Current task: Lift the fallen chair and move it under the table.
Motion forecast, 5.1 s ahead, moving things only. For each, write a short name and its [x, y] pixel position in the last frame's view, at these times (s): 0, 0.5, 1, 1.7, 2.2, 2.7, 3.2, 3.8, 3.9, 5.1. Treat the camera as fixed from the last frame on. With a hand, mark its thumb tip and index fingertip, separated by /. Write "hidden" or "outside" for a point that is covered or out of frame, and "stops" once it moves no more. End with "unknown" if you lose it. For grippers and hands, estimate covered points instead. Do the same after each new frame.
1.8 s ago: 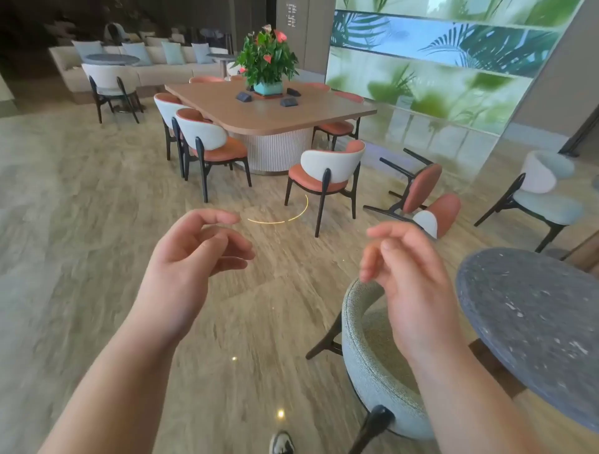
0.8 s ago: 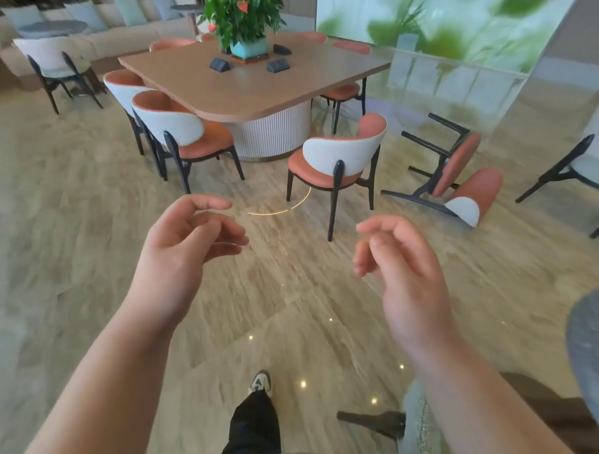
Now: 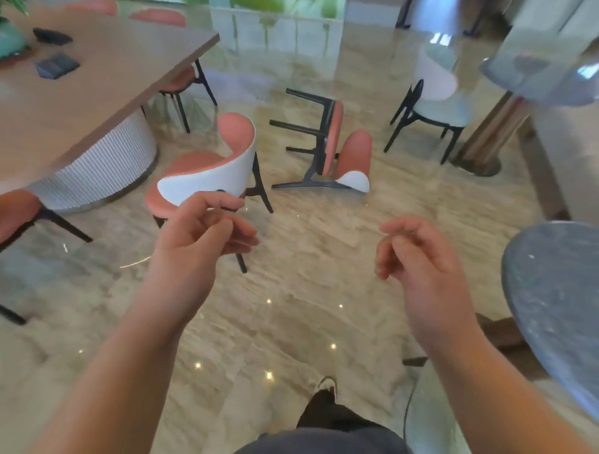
orange and white chair with black legs: [333, 150] [333, 150] [333, 150] [333, 150] [333, 150] [333, 150] [333, 150] [333, 150] [333, 150] [334, 183]
left hand: [222, 223]/[241, 208] [381, 106]/[398, 95] [429, 69]/[440, 64] [458, 27]/[465, 24] [483, 32]/[492, 26] [443, 43]/[449, 36] [401, 63]/[403, 55] [383, 134]/[381, 131] [382, 146]/[381, 144] [367, 188]/[365, 188]
right hand: [398, 241]/[379, 233] [497, 135]/[489, 122] [516, 87]/[508, 80] [513, 42]/[508, 39] [534, 32]/[529, 29] [476, 40]/[473, 37] [424, 49]/[422, 48] [385, 120]/[384, 121] [384, 133]/[383, 133] [370, 174]/[365, 175]

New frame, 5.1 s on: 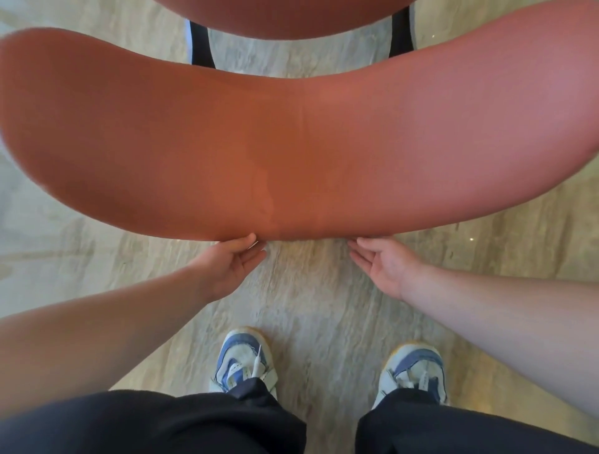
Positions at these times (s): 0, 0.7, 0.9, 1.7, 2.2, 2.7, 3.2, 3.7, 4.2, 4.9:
orange and white chair with black legs: [299, 122] [296, 93] [292, 24] hidden hidden hidden hidden hidden hidden hidden
left hand: [256, 240]/[259, 230] [239, 229]/[235, 211] [210, 188]/[209, 171] unknown
right hand: [355, 246]/[358, 227] [362, 221]/[370, 210] [383, 172]/[391, 163] unknown

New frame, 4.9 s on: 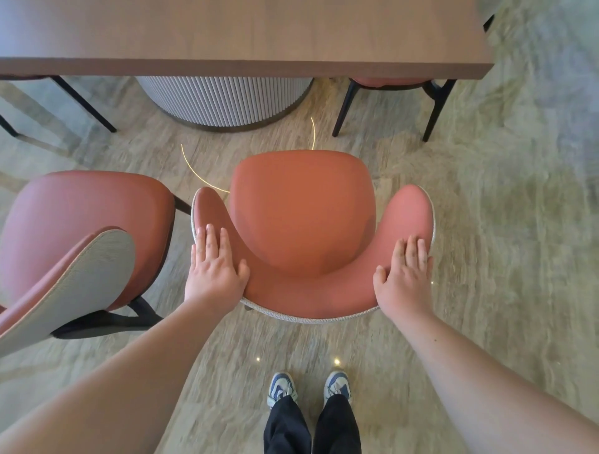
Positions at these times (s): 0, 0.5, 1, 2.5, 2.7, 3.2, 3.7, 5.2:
orange and white chair with black legs: [307, 239] [306, 239] [312, 235] [307, 223] [308, 207] [319, 178] [321, 165] [315, 140]
left hand: [240, 256]/[217, 227] [236, 282]/[212, 248] [210, 252]/[177, 239] [208, 181]/[203, 183] [209, 161]/[205, 163] [228, 122]/[224, 125] [232, 106]/[228, 109] [170, 63]/[172, 42]
right hand: [384, 268]/[405, 242] [376, 290]/[395, 260] [412, 251]/[421, 218] [405, 189]/[415, 190] [405, 172]/[416, 173] [408, 126]/[419, 132] [405, 110]/[420, 116] [387, 72]/[387, 61]

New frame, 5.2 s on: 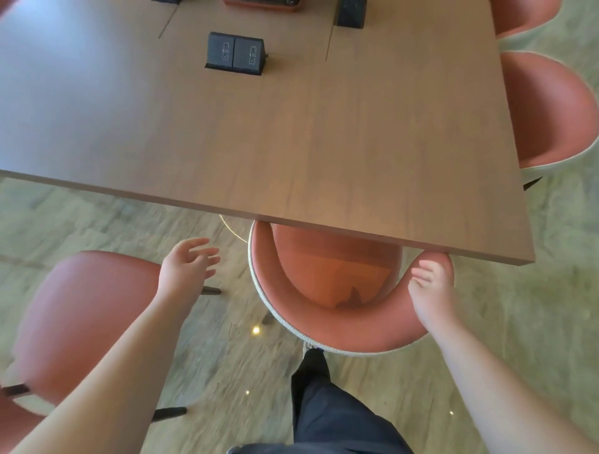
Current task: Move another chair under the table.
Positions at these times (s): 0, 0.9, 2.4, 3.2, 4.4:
orange and white chair with black legs: [80, 328] [80, 328] [80, 328] [81, 365] [109, 373]
left hand: [201, 257]/[207, 241] outside outside outside outside
right hand: [414, 283]/[417, 265] outside outside outside [64, 404]/[102, 406]

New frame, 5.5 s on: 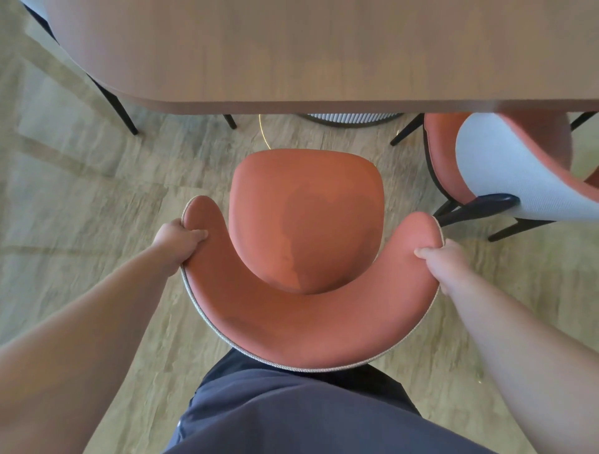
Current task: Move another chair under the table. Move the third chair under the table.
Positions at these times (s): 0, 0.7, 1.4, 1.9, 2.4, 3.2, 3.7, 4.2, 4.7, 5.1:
orange and white chair with black legs: [307, 267] [299, 213] [302, 207] [301, 207] [297, 193] [297, 176] stops
left hand: [206, 232]/[198, 229] [201, 154]/[195, 153] [205, 144]/[199, 147] [210, 138]/[200, 142] [188, 129]/[187, 122] [82, 205]/[90, 172] unknown
right hand: [413, 250]/[425, 245] [394, 162]/[413, 161] [392, 145]/[405, 146] [390, 137]/[402, 141] [409, 139]/[411, 127] [410, 125]/[383, 110] unknown

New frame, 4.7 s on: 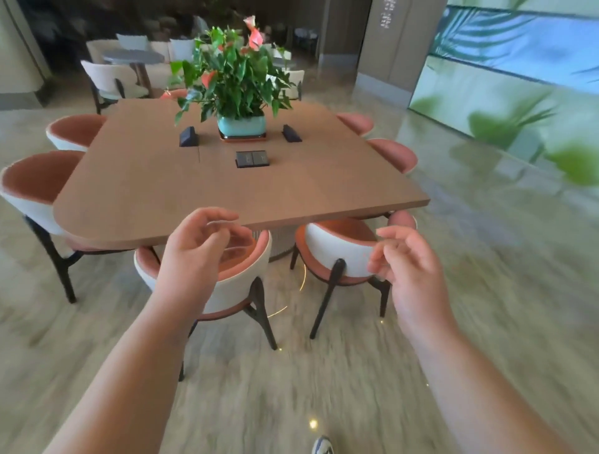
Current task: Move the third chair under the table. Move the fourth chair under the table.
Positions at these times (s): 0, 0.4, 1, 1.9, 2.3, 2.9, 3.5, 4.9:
orange and white chair with black legs: [344, 251] [344, 251] [344, 251] [344, 251] [361, 254] [364, 263] [358, 259] [359, 225]
left hand: [218, 233]/[234, 220] [303, 228]/[321, 218] [366, 207]/[383, 199] [335, 204]/[334, 203] [324, 225]/[310, 232] [320, 231]/[312, 235] [307, 236]/[303, 238] [293, 217]/[286, 218]
right hand: [387, 247]/[376, 237] [477, 267]/[466, 251] [513, 227]/[505, 216] [419, 195]/[415, 190] [407, 215]/[410, 212] [398, 223]/[403, 226] [393, 226]/[396, 227] [370, 211]/[364, 208]

